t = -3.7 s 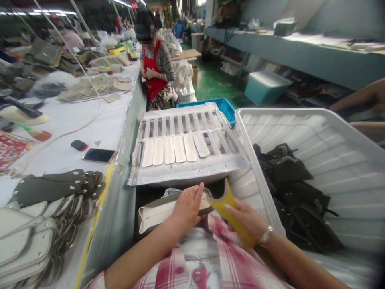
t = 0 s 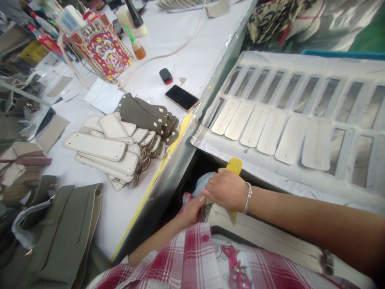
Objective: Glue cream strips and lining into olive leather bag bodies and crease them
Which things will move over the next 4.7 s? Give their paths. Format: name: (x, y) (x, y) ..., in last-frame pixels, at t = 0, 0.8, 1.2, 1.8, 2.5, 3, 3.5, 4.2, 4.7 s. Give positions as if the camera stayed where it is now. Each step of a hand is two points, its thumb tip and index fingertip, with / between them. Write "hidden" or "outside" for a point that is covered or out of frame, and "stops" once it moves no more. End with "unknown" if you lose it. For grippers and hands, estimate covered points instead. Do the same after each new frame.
yellow plastic scraper: (232, 183) (291, 219) (264, 233) (221, 215) (204, 211) (206, 213) (203, 216) (231, 215) (246, 204)
olive leather bag body with cream bottom: (268, 239) (247, 208) (254, 211) (257, 211) (258, 215) (259, 220) (260, 217) (258, 213) (261, 213)
left hand: (202, 195)/(213, 198) (216, 205)/(223, 198) (204, 201)/(218, 195) (190, 191)/(215, 194) (200, 198)/(217, 197) (212, 198)/(219, 197) (235, 208)/(225, 198) (199, 205)/(208, 195) (210, 209)/(215, 194)
right hand: (200, 190)/(212, 192) (309, 256)/(282, 243) outside/(259, 275) (214, 248)/(210, 257) (199, 237)/(192, 241) (206, 232)/(200, 237) (210, 230)/(206, 239) (248, 271)/(236, 271) (264, 251)/(254, 238)

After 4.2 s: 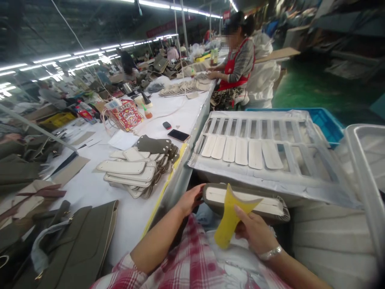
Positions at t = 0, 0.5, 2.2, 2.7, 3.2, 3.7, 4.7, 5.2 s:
yellow plastic scraper: (230, 216) (239, 204) hidden hidden (314, 189) stops
olive leather bag body with cream bottom: (247, 203) (248, 202) hidden hidden (233, 191) stops
olive studded base panel with cream back: (120, 167) (120, 167) (120, 167) (108, 161) (228, 214) (234, 215) (233, 208) (249, 208)
left hand: (200, 186)/(206, 184) (208, 189)/(210, 182) (187, 176)/(187, 168) (98, 151)/(100, 153) (186, 172)/(192, 179) (214, 190)/(210, 195) (214, 188)/(207, 197) (209, 187)/(203, 194)
right hand: (234, 206)/(230, 216) (235, 187)/(233, 190) unknown

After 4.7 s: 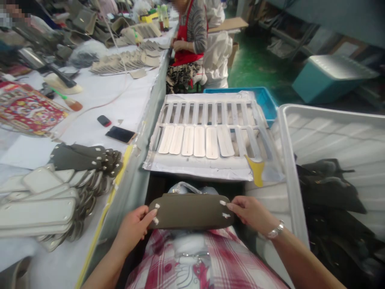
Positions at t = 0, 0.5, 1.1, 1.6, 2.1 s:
left hand: (160, 210)/(152, 222) (154, 210)/(148, 219) (154, 213)/(148, 218) (226, 233)/(224, 196) (233, 225)/(230, 202)

